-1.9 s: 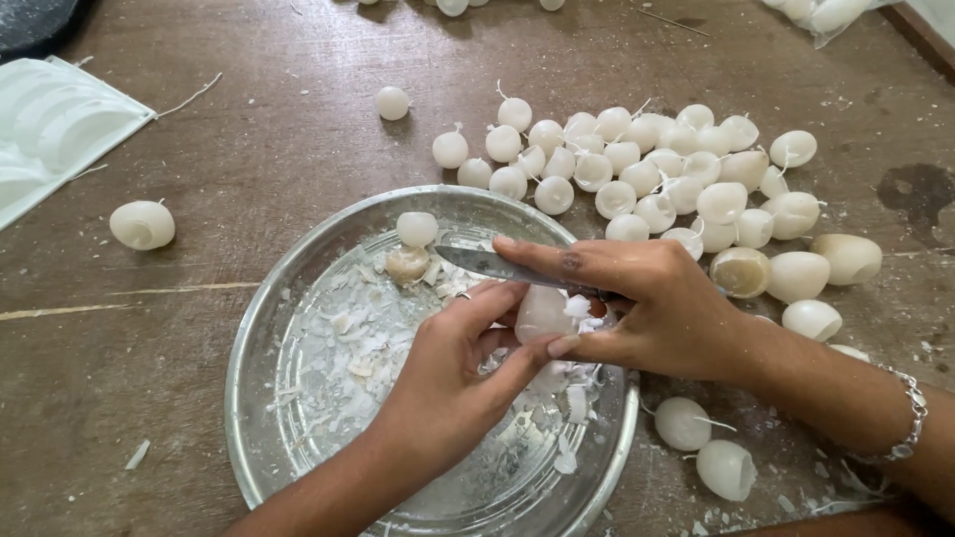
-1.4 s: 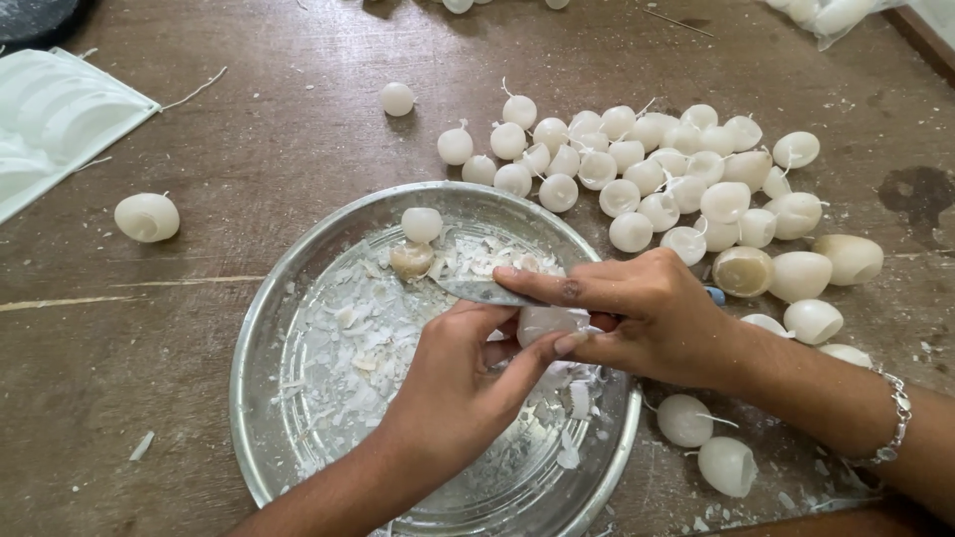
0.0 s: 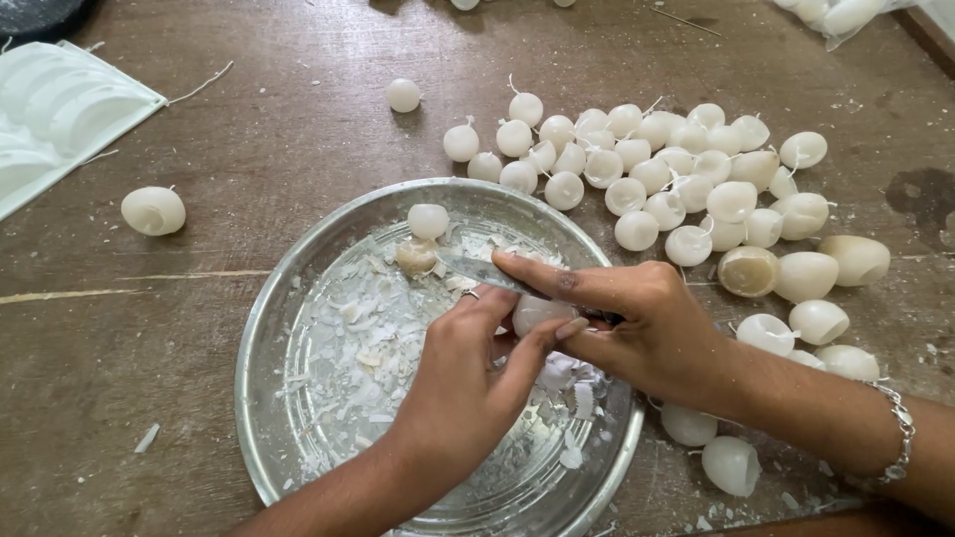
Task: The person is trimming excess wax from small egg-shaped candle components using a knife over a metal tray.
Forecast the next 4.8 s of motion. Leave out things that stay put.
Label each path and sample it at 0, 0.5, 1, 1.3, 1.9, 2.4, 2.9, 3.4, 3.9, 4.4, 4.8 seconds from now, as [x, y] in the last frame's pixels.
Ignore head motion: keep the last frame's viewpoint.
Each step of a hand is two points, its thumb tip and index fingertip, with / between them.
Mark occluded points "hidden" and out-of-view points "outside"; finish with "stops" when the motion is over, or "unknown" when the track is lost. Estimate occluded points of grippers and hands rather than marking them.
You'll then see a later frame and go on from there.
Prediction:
small knife with blue handle: [555, 286] [551, 308] [549, 306] [562, 279] [568, 270] [566, 268] [562, 279] [563, 292] [558, 301] [556, 313] [573, 266]
left hand: [555, 326]/[540, 329] [562, 341]/[543, 378] [545, 332]/[540, 354] [561, 337]/[536, 291] [563, 343]/[554, 286] [569, 339]/[543, 272] [569, 334]/[558, 321] [568, 335]/[558, 331] [561, 339]/[552, 353] [557, 328]/[539, 275] [561, 336]/[542, 266]
right hand: [539, 344]/[504, 256] [538, 355]/[501, 288] [536, 340]/[494, 285] [550, 353]/[519, 245] [550, 355]/[522, 234] [542, 347]/[527, 225] [550, 352]/[524, 249] [550, 355]/[518, 266] [545, 349]/[512, 277] [551, 343]/[515, 286] [556, 348]/[535, 219]

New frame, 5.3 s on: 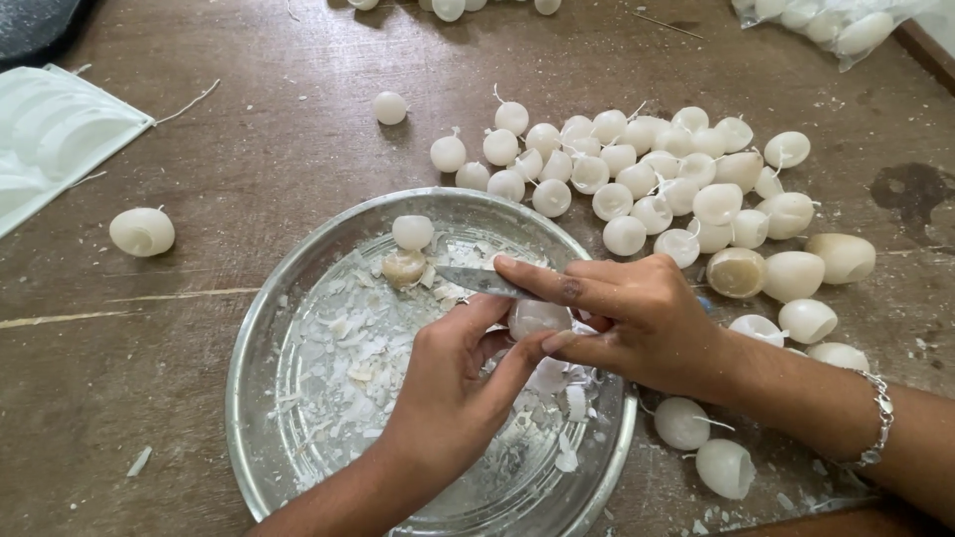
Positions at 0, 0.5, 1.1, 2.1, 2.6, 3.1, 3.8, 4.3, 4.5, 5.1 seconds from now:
small knife with blue handle: [551, 291] [542, 313] [549, 282] [546, 308] [552, 281] [549, 280] [550, 283] [548, 297] [544, 301] [534, 326]
left hand: [548, 337]/[548, 323] [539, 335]/[519, 274] [555, 344]/[535, 327] [555, 343]/[549, 337] [562, 356]/[536, 306] [562, 354]/[529, 305] [561, 361]/[533, 308] [561, 351]/[536, 344] [563, 355]/[540, 351] [544, 342]/[530, 301]
right hand: [536, 355]/[508, 266] [527, 350]/[495, 287] [531, 358]/[500, 253] [533, 351]/[494, 288] [534, 369]/[496, 248] [536, 370]/[497, 247] [526, 368]/[498, 248] [530, 363]/[494, 266] [527, 366]/[488, 273] [524, 356]/[484, 309]

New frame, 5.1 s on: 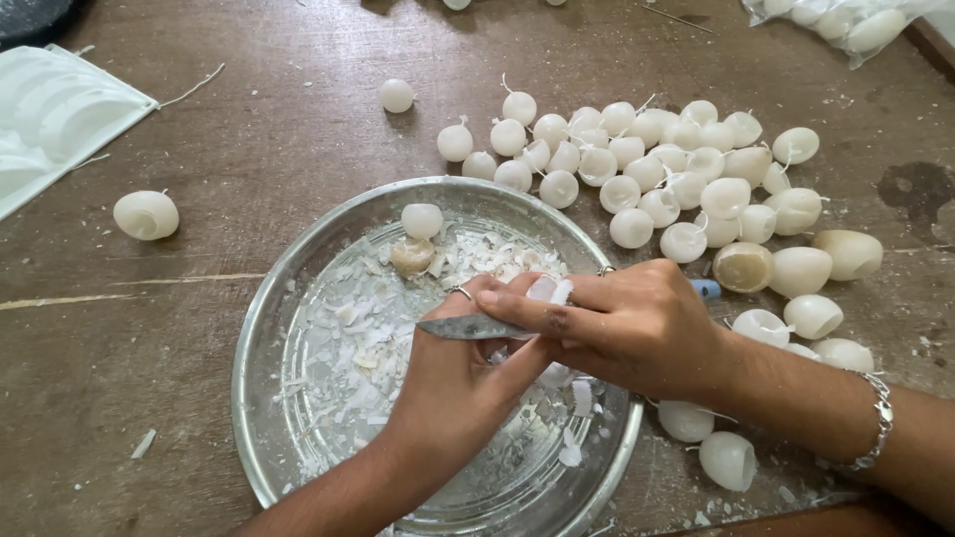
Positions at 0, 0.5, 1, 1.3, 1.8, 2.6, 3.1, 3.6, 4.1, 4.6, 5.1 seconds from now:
small knife with blue handle: [543, 318] [564, 266] [563, 262] [558, 271] [552, 279] [551, 295] [548, 296] [546, 289] [533, 279] stops
egg-shaped white wax candle: [543, 306] [551, 310] [549, 307] [546, 310] [544, 314] [548, 320] [543, 319] [537, 313] [522, 301] stops
left hand: [553, 334]/[538, 293] [560, 344]/[537, 270] [563, 338]/[543, 271] [558, 339]/[532, 277] [564, 333]/[550, 332] [567, 340]/[554, 339] [568, 341]/[551, 313] [552, 333]/[535, 331] [541, 316]/[523, 312] [543, 312]/[533, 297] [540, 311]/[536, 304]
right hand: [531, 348]/[493, 300] [539, 358]/[514, 224] [531, 354]/[518, 221] [532, 351]/[511, 235] [536, 356]/[507, 248] [536, 355]/[505, 274] [532, 350]/[503, 272] [524, 338]/[500, 266] [535, 324]/[487, 251] [535, 323]/[504, 243] [541, 326]/[502, 255]

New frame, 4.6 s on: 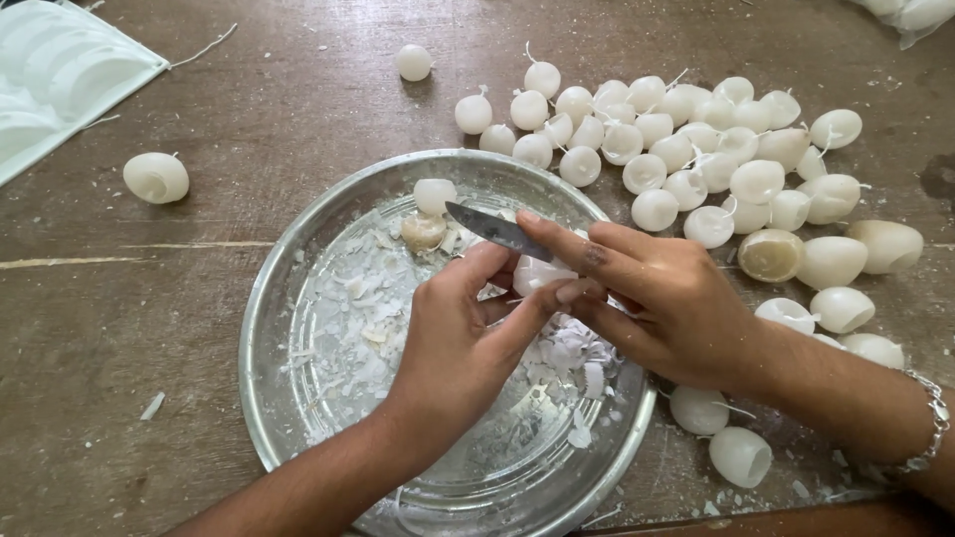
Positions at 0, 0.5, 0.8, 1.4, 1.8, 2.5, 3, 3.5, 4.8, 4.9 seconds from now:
small knife with blue handle: [564, 255] [565, 260] [567, 265] [594, 228] [587, 247] [584, 274] [586, 282] [583, 288] [582, 262] [581, 261]
egg-shaped white wax candle: [543, 277] [545, 279] [545, 280] [559, 276] [559, 282] [559, 291] [560, 287] [562, 279] [558, 296] [558, 297]
left hand: [570, 292]/[558, 276] [567, 290]/[561, 283] [570, 299]/[558, 304] [573, 311]/[553, 237] [567, 308]/[570, 275] [570, 315]/[571, 310] [571, 316]/[558, 246] [567, 312]/[558, 241] [581, 322]/[581, 294] [580, 323]/[575, 306]
right hand: [559, 303]/[532, 217] [566, 307]/[529, 230] [572, 307]/[531, 242] [570, 323]/[553, 200] [570, 334]/[544, 217] [571, 333]/[538, 251] [575, 328]/[545, 257] [579, 318]/[543, 262] [560, 340]/[522, 233] [559, 341]/[523, 232]

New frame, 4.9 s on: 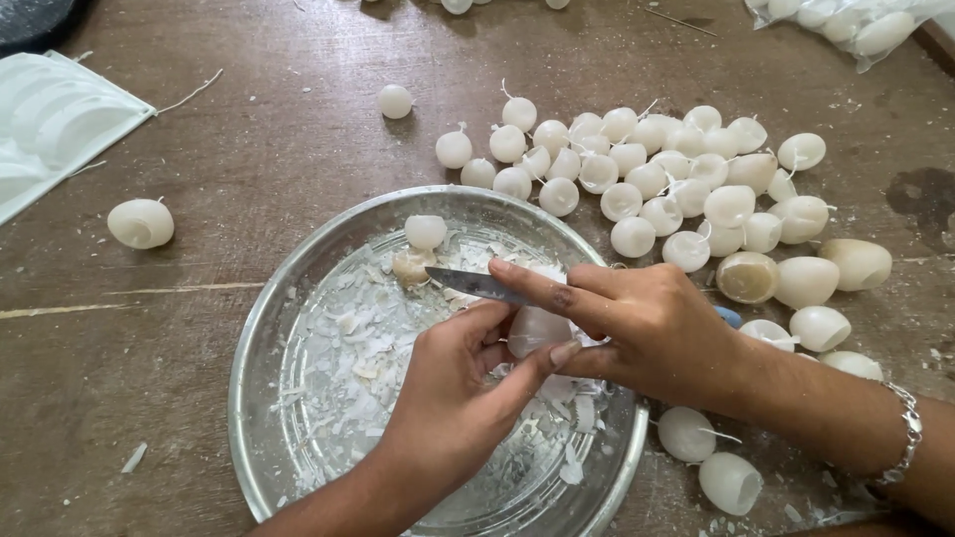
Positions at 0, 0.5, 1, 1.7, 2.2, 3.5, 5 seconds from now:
small knife with blue handle: [560, 295] [554, 307] [551, 311] [542, 315] [552, 302] [548, 322] [584, 290]
egg-shaped white wax candle: [539, 331] [544, 337] [539, 337] [529, 334] [537, 325] [533, 319] [516, 314]
left hand: [561, 357]/[556, 339] [566, 357]/[566, 358] [565, 353]/[564, 348] [554, 344]/[539, 290] [559, 346]/[548, 322] [549, 336]/[540, 311] [549, 345]/[531, 292]
right hand: [542, 374]/[501, 270] [545, 379]/[502, 287] [537, 367]/[499, 291] [543, 355]/[499, 294] [540, 351]/[503, 283] [535, 357]/[494, 305] [565, 318]/[539, 238]

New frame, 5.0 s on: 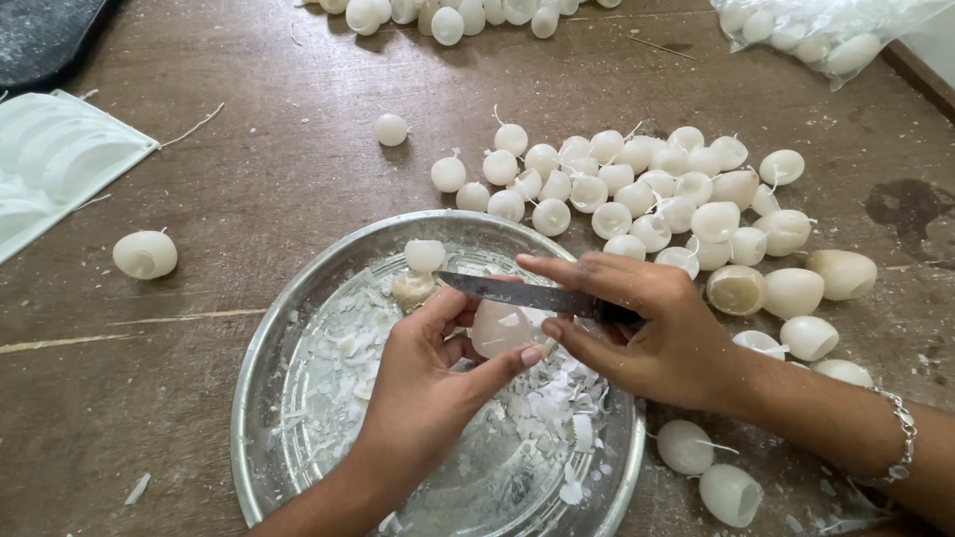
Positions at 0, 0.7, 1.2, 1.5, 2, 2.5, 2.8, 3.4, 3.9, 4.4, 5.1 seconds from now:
small knife with blue handle: [570, 301] [566, 298] [563, 290] [560, 292] [556, 318] [558, 329] [565, 297] [562, 300] [557, 313] [549, 336] [548, 294]
egg-shaped white wax candle: [506, 327] [498, 328] [515, 318] [532, 329] [531, 337] [531, 319] [532, 334] [526, 332] [523, 337] [530, 321] [531, 336]
left hand: [537, 356]/[520, 304] [541, 353]/[522, 324] [519, 324]/[545, 298] [541, 339]/[562, 319] [538, 349]/[546, 347] [537, 354]/[531, 289] [547, 360]/[541, 319] [549, 363]/[547, 329] [551, 363]/[547, 350] [541, 355]/[532, 285] [557, 366]/[544, 319]
right hand: [552, 329]/[525, 253] [577, 311]/[530, 253] [542, 372]/[515, 245] [536, 379]/[510, 258] [549, 378]/[503, 280] [546, 370]/[504, 300] [545, 380]/[509, 256] [545, 374]/[507, 264] [541, 381]/[501, 275] [539, 390]/[490, 306] [543, 384]/[500, 270]

